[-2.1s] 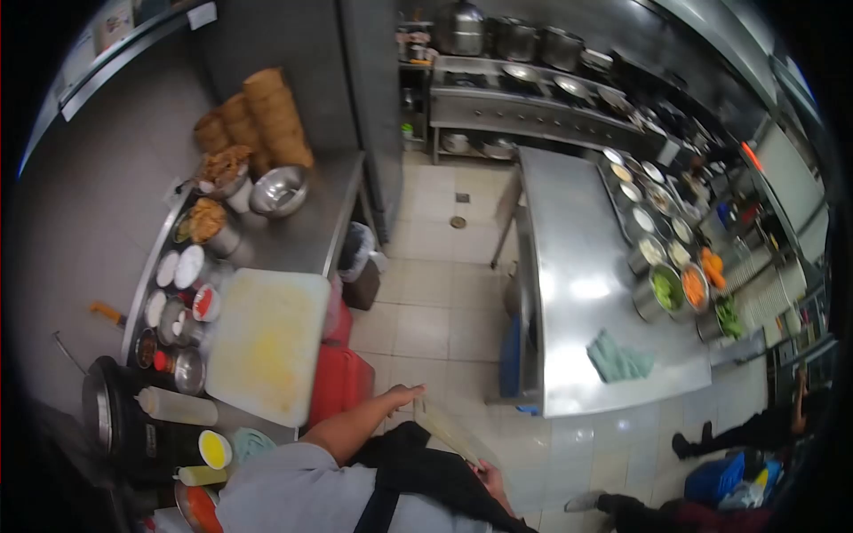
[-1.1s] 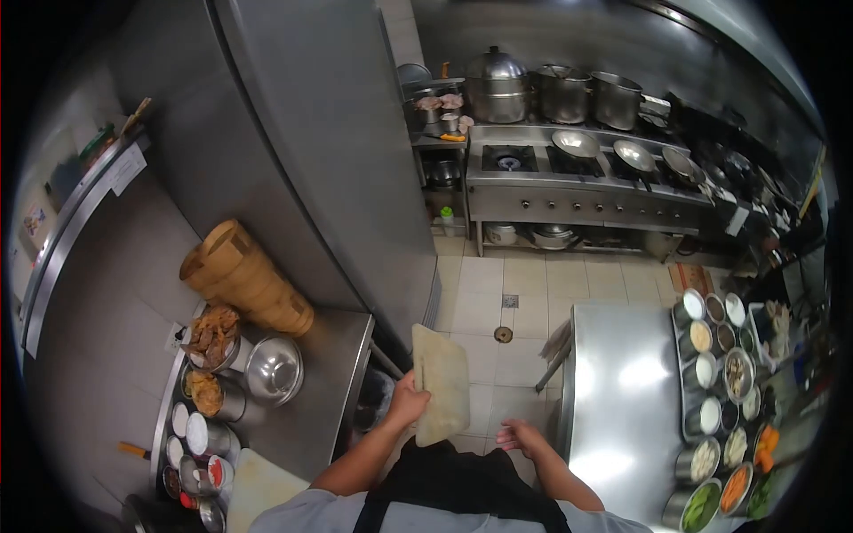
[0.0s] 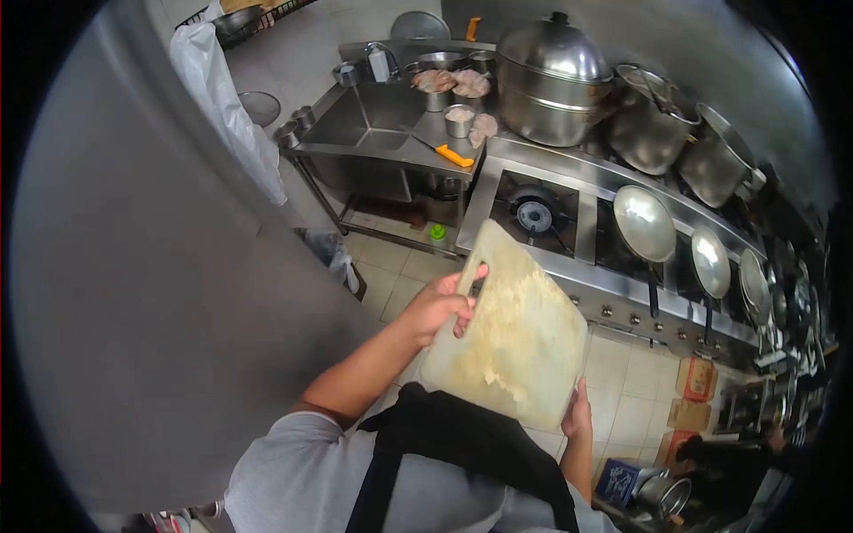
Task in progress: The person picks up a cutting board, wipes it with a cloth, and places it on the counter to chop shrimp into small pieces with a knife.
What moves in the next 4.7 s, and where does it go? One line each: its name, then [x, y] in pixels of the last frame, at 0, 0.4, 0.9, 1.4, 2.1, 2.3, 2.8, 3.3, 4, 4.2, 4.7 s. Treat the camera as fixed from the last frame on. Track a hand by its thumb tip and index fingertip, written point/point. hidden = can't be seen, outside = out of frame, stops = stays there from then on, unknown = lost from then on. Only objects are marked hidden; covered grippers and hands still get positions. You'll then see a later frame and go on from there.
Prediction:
stained off-white cutting board: [513, 333] [474, 231] [384, 179] [362, 167] [353, 156] [353, 157] [355, 133] [385, 113] [368, 124] [362, 130] [356, 142]
steel bowl of shrimp: [440, 61] [440, 61] [440, 61] [440, 61] [443, 60] [447, 61] [460, 82] [540, 199] stops
left hand: [468, 304]/[483, 266] [399, 189]/[398, 206] [317, 145]/[321, 157] [301, 138]/[303, 151] [292, 126]/[298, 131] [292, 127]/[299, 131] [304, 111]/[314, 115] [324, 94]/[333, 98] [309, 98]/[314, 107] [302, 105]/[307, 114] [297, 115]/[302, 125]
right hand: [581, 375]/[561, 375] [545, 225]/[539, 234] [459, 148]/[456, 162] [461, 116]/[466, 125] [451, 56]/[454, 64] [456, 57]/[458, 62] [483, 73]/[482, 78] [536, 206]/[532, 210] [472, 122]/[475, 136] [469, 120]/[471, 131] [457, 119]/[463, 132]

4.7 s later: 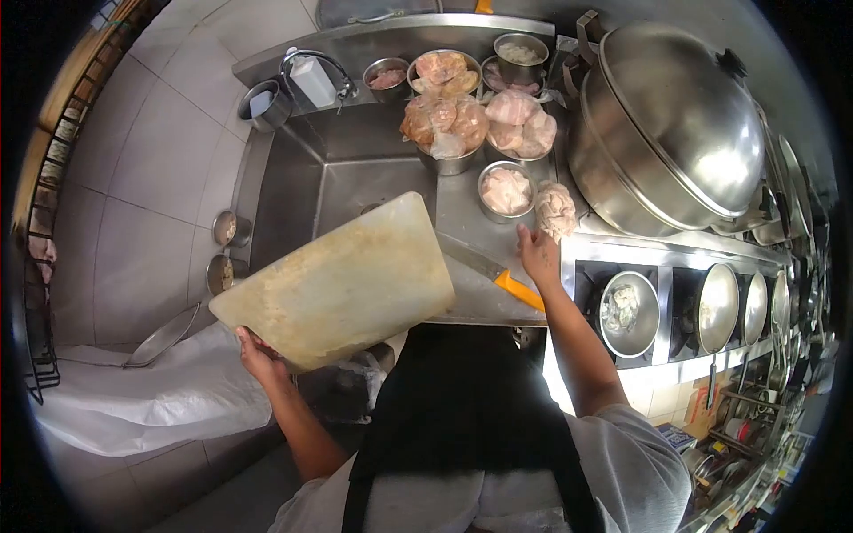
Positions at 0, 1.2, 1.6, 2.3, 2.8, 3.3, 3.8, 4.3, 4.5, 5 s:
stained off-white cutting board: [343, 282] [431, 291] [455, 286] [466, 296] stops
orange-handled chef's knife: [490, 269] [572, 268] [562, 288] [574, 297] [582, 287] [595, 352] [626, 339] [536, 244] [525, 270] [664, 371]
small steel cup of pale meat: [507, 191] [507, 191] [507, 191] [488, 200] [437, 52] [437, 61] stops
pale pink cloth: [556, 211] [556, 211] [556, 211] [556, 211] [556, 211] [556, 211] [558, 212] [535, 269] [490, 228] [413, 234]
left hand: [235, 326]/[255, 338] [349, 257]/[347, 283] [375, 257]/[355, 259] [468, 194]/[463, 202] [420, 57]/[419, 65] [426, 53]/[424, 63] [556, 223]/[567, 204] [551, 257]/[544, 240] [511, 215]/[497, 205] [401, 199]/[418, 198]
right hand: [516, 224]/[524, 238] [575, 330]/[582, 330] [567, 347]/[576, 349] [570, 351]/[577, 353] [575, 344]/[582, 346] [572, 370]/[580, 372] [603, 390]/[609, 391] [556, 324]/[564, 312] [550, 346]/[558, 331] [641, 404]/[645, 409]

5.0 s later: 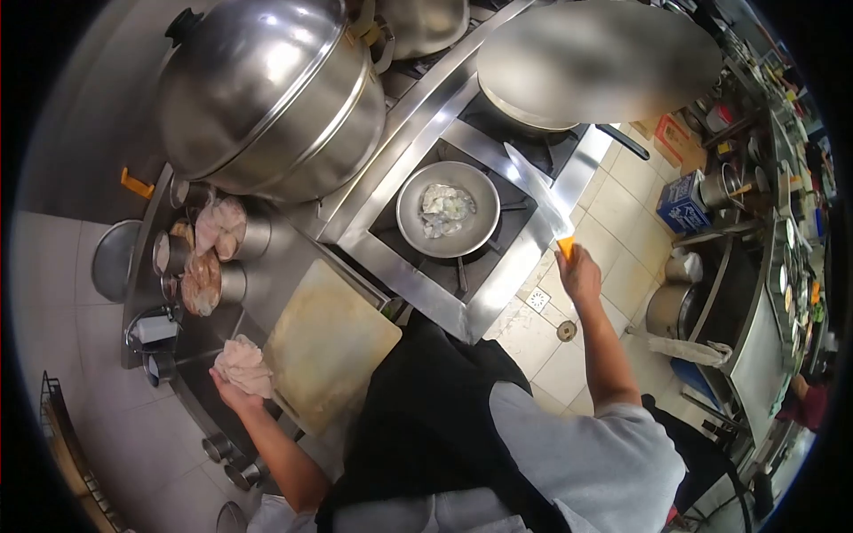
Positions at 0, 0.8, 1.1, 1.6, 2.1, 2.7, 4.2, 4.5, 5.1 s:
stained off-white cutting board: [328, 344] [328, 344] [328, 344] [328, 344] [328, 344] [328, 344] [268, 392] [214, 445] [263, 386]
orange-handled chef's knife: [544, 200] [513, 182] stops
pale pink cloth: [244, 366] [233, 383] [213, 369] [280, 368] [292, 359] [286, 356] [306, 304] [291, 325] [288, 309]
left hand: [209, 365]/[224, 347] [198, 393]/[200, 373] [178, 366]/[178, 350] [286, 428]/[283, 419] [269, 395]/[258, 395] [276, 401]/[273, 399] [223, 437]/[222, 434] [195, 497]/[194, 494] [224, 450]/[226, 449]
right hand: [558, 252]/[571, 249] [433, 224]/[440, 194] [236, 369]/[226, 331] [350, 347]/[338, 344] [313, 314]/[313, 286] [320, 295]/[323, 286] [304, 288]/[298, 272] [288, 306]/[283, 289] [293, 308]/[308, 301]

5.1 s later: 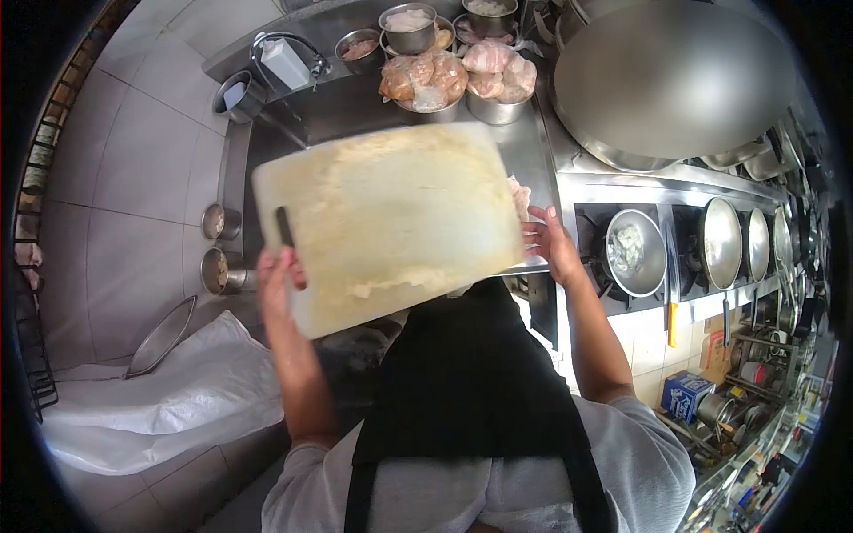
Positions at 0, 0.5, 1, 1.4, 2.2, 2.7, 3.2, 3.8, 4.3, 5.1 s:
stained off-white cutting board: [393, 224] [464, 210] stops
orange-handled chef's knife: [672, 280] [672, 280] [672, 280] [672, 280] [676, 277] [665, 277] [649, 314] [598, 258] [586, 260] [595, 301]
steel bowl of shrimp: [634, 252] [634, 252] [634, 252] [634, 252] [634, 252] [634, 253] [594, 241] [445, 20] [472, 24] [470, 39]
left hand: [286, 247]/[286, 247] [385, 203]/[386, 205] [425, 191]/[408, 164] [499, 192]/[498, 165] [525, 226]/[527, 213] [606, 248]/[596, 238] [540, 231]/[540, 221] [399, 34]/[401, 34] [417, 13]/[407, 5] outside
right hand: [543, 206]/[532, 209] [525, 230]/[555, 202] [495, 209]/[515, 174] [502, 208]/[522, 175] [676, 281]/[684, 282] [662, 322]/[669, 324] [642, 354]/[647, 359] [599, 308]/[608, 311] [586, 309]/[596, 315] [578, 315]/[589, 321]

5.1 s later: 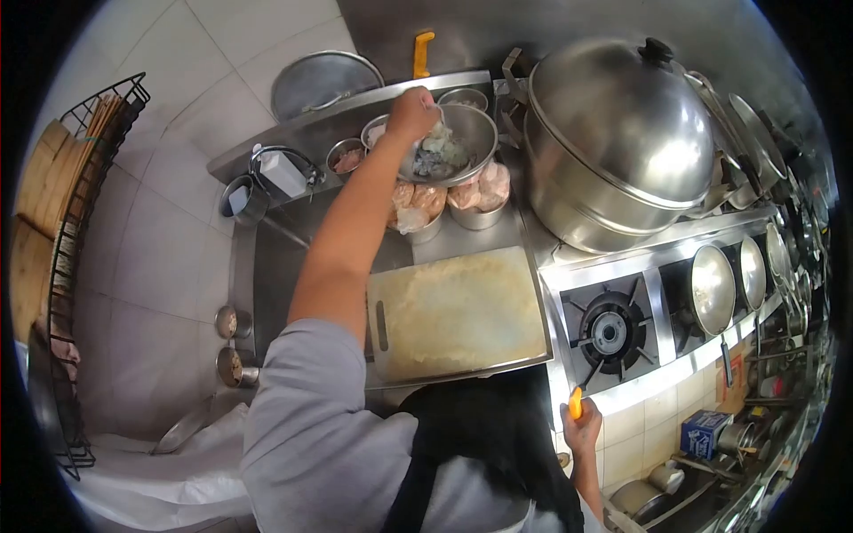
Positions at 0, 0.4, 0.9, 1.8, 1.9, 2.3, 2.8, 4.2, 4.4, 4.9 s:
orange-handled chef's knife: [581, 386] [590, 329] [536, 321] [514, 343] [511, 340] [500, 329] [498, 332] [554, 335] [545, 323] [504, 334]
raw shrimp being chopped: [437, 131] [499, 312] [494, 322] [483, 325] [483, 324] [481, 326] [477, 327] [489, 311] [465, 311] [467, 314]
left hand: [436, 109]/[429, 105] [489, 301]/[496, 296] [483, 316]/[490, 309] [472, 323]/[477, 313] [471, 319]/[476, 311] [470, 315]/[473, 313] [469, 314]/[470, 312] [491, 314]/[478, 310] [464, 314]/[444, 310] [461, 317]/[456, 306]
right hand: [563, 404]/[575, 407] [577, 390]/[582, 380] [556, 357]/[553, 369] [542, 370]/[548, 370] [539, 368]/[547, 369] [524, 354]/[533, 356] [523, 359]/[532, 360] [574, 372]/[580, 379] [565, 364]/[572, 369] [535, 366]/[541, 366]

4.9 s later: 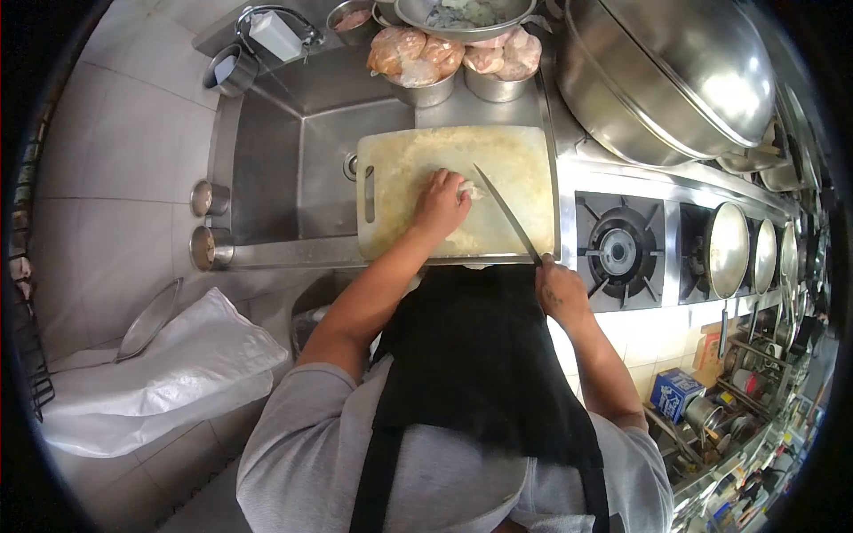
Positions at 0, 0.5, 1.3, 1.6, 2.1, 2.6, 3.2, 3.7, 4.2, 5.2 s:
orange-handled chef's knife: [512, 219] [503, 225] [495, 208] [490, 218] [493, 201] [460, 189] [488, 223] [480, 207] [468, 210] [494, 193]
left hand: [464, 193]/[460, 178] [467, 193]/[464, 184] [462, 197]/[458, 186] [462, 197]/[458, 187] [458, 201]/[455, 190] [459, 201]/[454, 190] [455, 205]/[450, 197] [452, 210]/[448, 203] [451, 217]/[445, 207] [449, 197]/[447, 186]
right hand: [541, 264]/[547, 266] [539, 272]/[544, 273] [535, 255]/[537, 255] [529, 264]/[530, 261] [529, 245]/[535, 245] [503, 237]/[506, 233] [522, 256]/[526, 252] [529, 243]/[534, 240] [511, 237]/[519, 237] [529, 228]/[539, 229]

